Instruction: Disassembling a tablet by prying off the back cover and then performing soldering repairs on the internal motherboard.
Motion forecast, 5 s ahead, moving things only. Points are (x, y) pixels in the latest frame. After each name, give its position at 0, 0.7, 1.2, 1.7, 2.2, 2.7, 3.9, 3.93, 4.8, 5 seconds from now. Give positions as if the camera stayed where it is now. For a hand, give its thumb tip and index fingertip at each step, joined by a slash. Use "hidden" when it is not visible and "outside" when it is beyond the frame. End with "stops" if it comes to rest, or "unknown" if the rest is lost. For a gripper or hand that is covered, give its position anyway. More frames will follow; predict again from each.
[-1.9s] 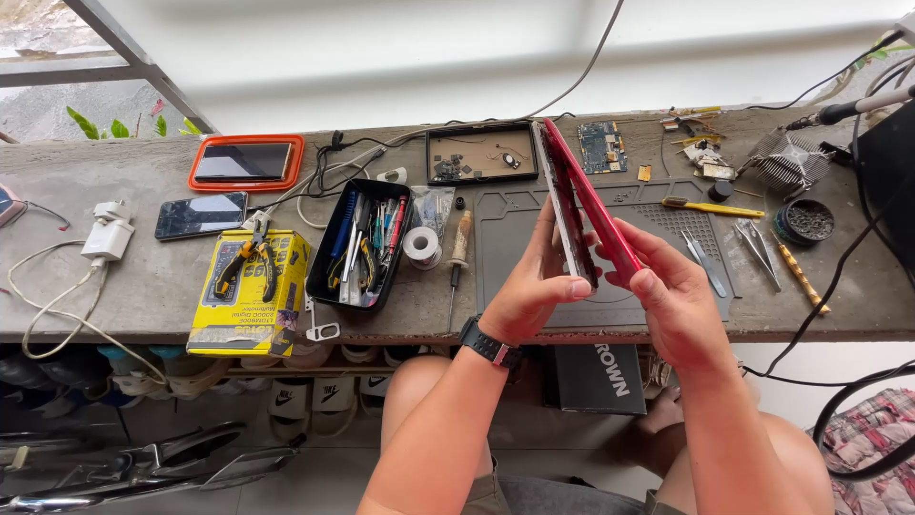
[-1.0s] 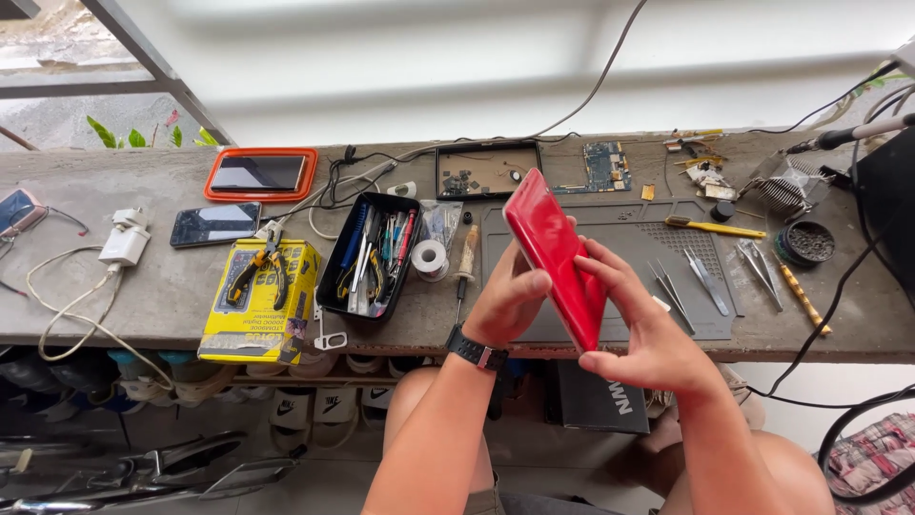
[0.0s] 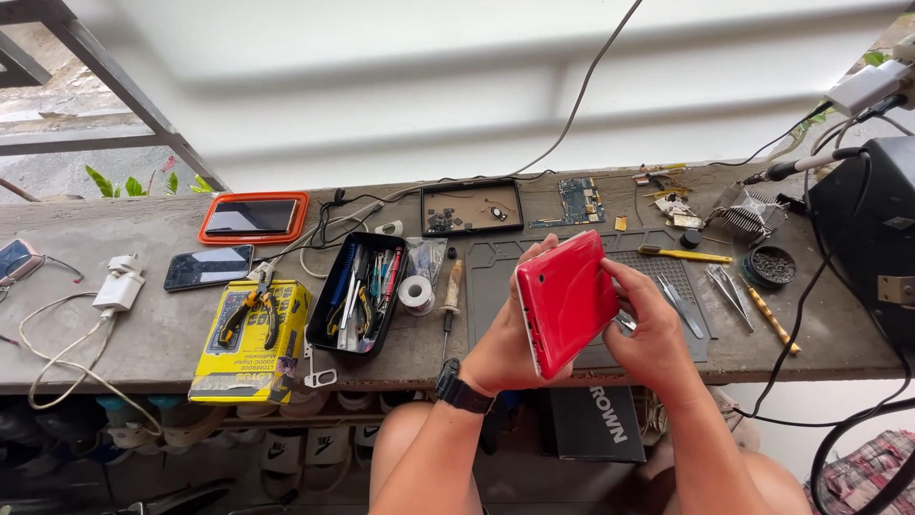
red tablet back cover with pink inside: (569, 302) (598, 307) (588, 285) (589, 253) (625, 248) (638, 260) (401, 263) (402, 263) (793, 362) (800, 400)
white tablet body with exposed motherboard: (530, 323) (556, 323) (545, 294) (516, 283) (511, 272) (511, 274) (477, 274) (477, 275) (546, 304) (573, 328)
left hand: (577, 361)/(537, 246) (582, 367)/(547, 257) (556, 343)/(517, 234) (436, 287)/(535, 253) (431, 269)/(540, 240) (436, 268)/(541, 242) (417, 255)/(486, 219) (415, 255)/(483, 219) (501, 247)/(532, 249) (538, 283)/(536, 290)
right hand: (615, 322)/(603, 257) (616, 306)/(611, 265) (643, 302)/(618, 270) (619, 289)/(610, 284) (666, 285)/(656, 282) (723, 270)/(689, 267) (464, 299)/(461, 307) (465, 301)/(461, 306) (865, 467)/(841, 456) (876, 502)/(849, 486)

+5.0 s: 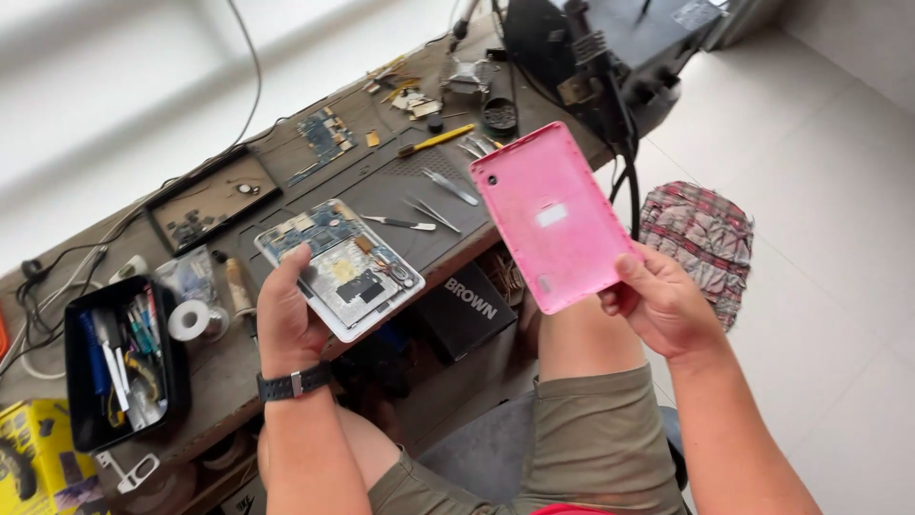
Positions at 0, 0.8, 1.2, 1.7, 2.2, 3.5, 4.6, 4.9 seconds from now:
red tablet back cover with pink inside: (555, 216) (498, 219) (479, 194) (476, 206) (425, 245) (373, 233) (400, 174) (409, 173)
white tablet body with exposed motherboard: (342, 267) (334, 291) (340, 284) (324, 285) stops
left hand: (306, 241)/(315, 247) (351, 313)/(329, 307) (357, 309)/(363, 320) (390, 309)/(398, 325) (425, 317)/(421, 299) (388, 308)/(387, 297) (422, 260)/(399, 225) (428, 260)/(406, 228)
right hand: (622, 259)/(606, 259) (547, 257)/(539, 262) (524, 234)/(520, 239) (525, 241)/(520, 250) (483, 283)/(479, 283) (459, 176)/(458, 180) (484, 188)/(467, 180) (493, 187)/(478, 178)

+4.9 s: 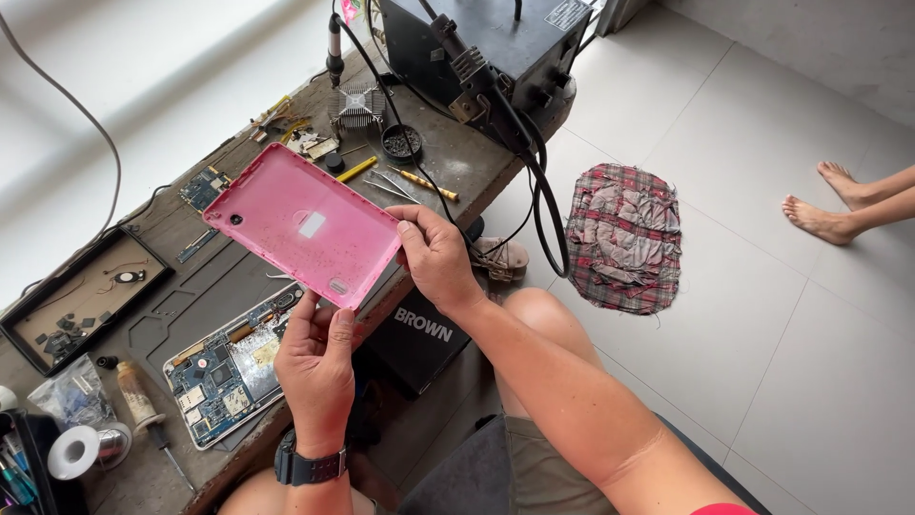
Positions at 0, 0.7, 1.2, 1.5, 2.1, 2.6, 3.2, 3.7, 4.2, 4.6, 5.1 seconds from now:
red tablet back cover with pink inside: (306, 226) (295, 222) (283, 229) (296, 229) (297, 224) (298, 220) (268, 229) (208, 282) (228, 278) (239, 277) (272, 271)
left hand: (346, 315)/(317, 284) (337, 315)/(306, 283) (324, 316)/(294, 286) (328, 312)/(299, 282) (324, 313)/(299, 285) (322, 311)/(300, 282) (303, 324)/(266, 281) (198, 363)/(281, 278) (183, 354)/(296, 273) (239, 351)/(311, 284) (309, 342)/(314, 277)
right hand: (402, 223)/(384, 216) (393, 231)/(378, 221) (382, 235)/(365, 224) (390, 233)/(373, 225) (393, 230)/(374, 223) (389, 230)/(376, 221) (334, 313)/(336, 272) (304, 344)/(285, 333) (360, 290)/(369, 319) (321, 312)/(323, 297) (324, 328)/(312, 313)

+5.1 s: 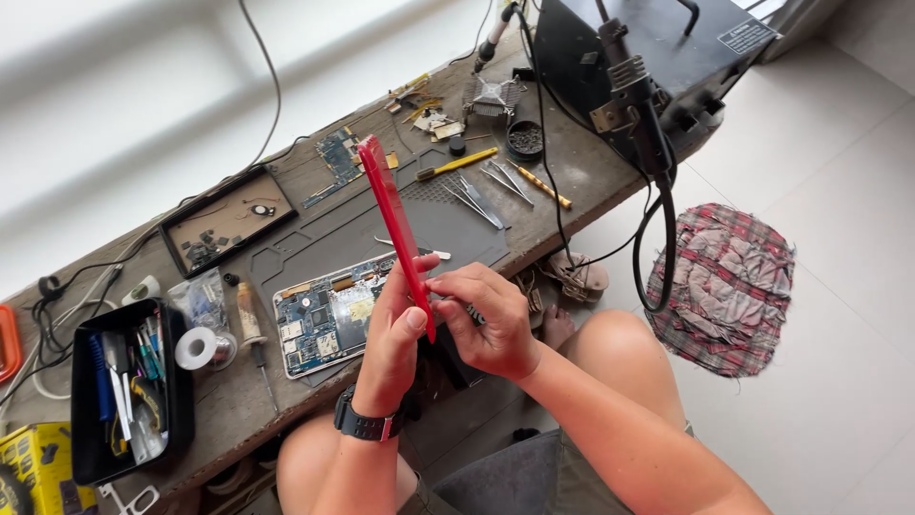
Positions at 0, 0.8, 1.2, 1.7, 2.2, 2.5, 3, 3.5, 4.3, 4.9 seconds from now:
red tablet back cover with pink inside: (397, 236) (408, 233) (440, 230) (454, 232) (464, 221) (461, 220) (491, 196) (495, 200) (499, 197) (447, 200)
left hand: (414, 311)/(422, 250) (426, 312)/(411, 247) (462, 306)/(460, 260) (474, 307)/(474, 263) (480, 296)/(454, 244) (490, 293)/(455, 239) (489, 285)/(455, 240) (480, 285)/(452, 241) (484, 288)/(454, 239) (451, 301)/(423, 259)
right hand: (437, 301)/(429, 285) (452, 303)/(439, 287) (490, 313)/(475, 288) (501, 314)/(488, 289) (513, 340)/(503, 282) (508, 325)/(515, 280) (558, 274)/(553, 244) (560, 266)/(549, 239) (574, 259)/(557, 234) (528, 251)/(510, 231)

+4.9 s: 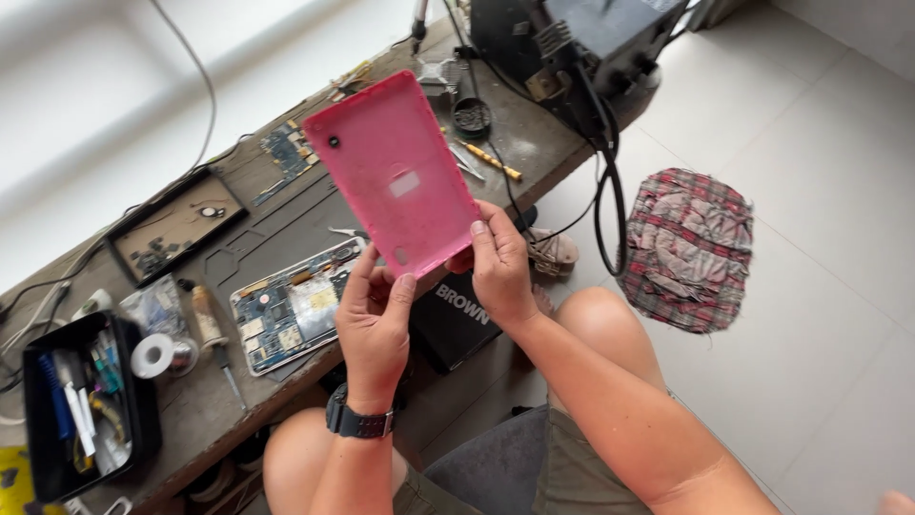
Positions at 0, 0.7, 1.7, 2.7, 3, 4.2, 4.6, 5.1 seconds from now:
red tablet back cover with pink inside: (395, 177) (416, 169) (396, 137) (388, 147) (394, 141) (398, 160) (406, 162) (393, 198)
left hand: (410, 277)/(377, 239) (331, 272)/(334, 246) (243, 309)/(209, 295) (207, 338)/(174, 313) (206, 337)/(175, 312) (237, 312)/(204, 285) (248, 304)/(219, 277) (306, 277)/(280, 256)
right hand: (482, 221)/(463, 204) (499, 196)/(481, 181) (477, 182)/(468, 154) (476, 185)/(463, 157) (478, 183)/(468, 154) (487, 187)/(474, 164) (494, 187)/(480, 166) (488, 191)/(468, 176)

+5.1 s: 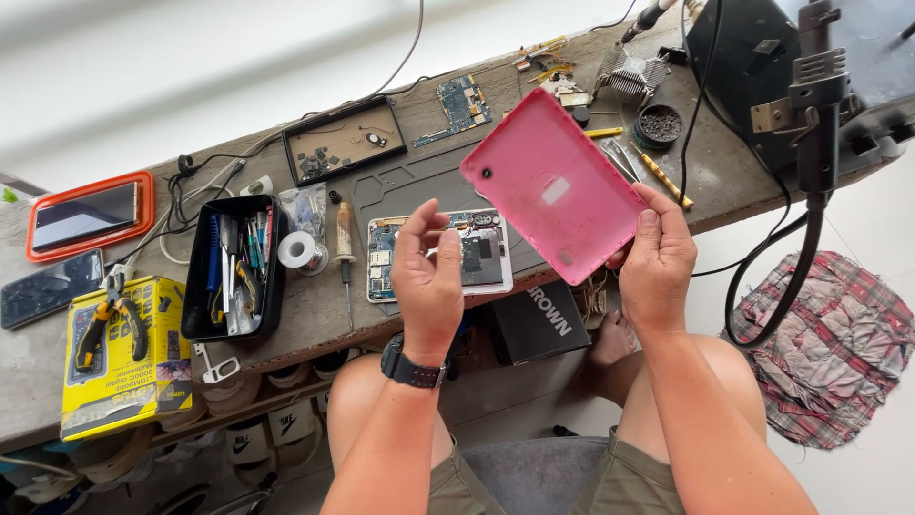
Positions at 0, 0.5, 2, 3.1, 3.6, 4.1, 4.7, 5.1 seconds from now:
red tablet back cover with pink inside: (555, 186) (599, 161) (587, 211) stops
left hand: (448, 234)/(433, 206) (433, 229)/(421, 202) (417, 213)/(403, 190) (269, 272)/(284, 247) (279, 269)/(289, 245) (328, 244)/(332, 225) (398, 237)/(396, 218) (423, 249)/(422, 241)
right hand: (656, 212)/(639, 189) (695, 205)/(682, 180) (554, 249)/(549, 240) (459, 229)/(450, 226) (467, 224)/(453, 223) (501, 213)/(488, 211) (509, 213)/(504, 207) (461, 225)/(460, 222)

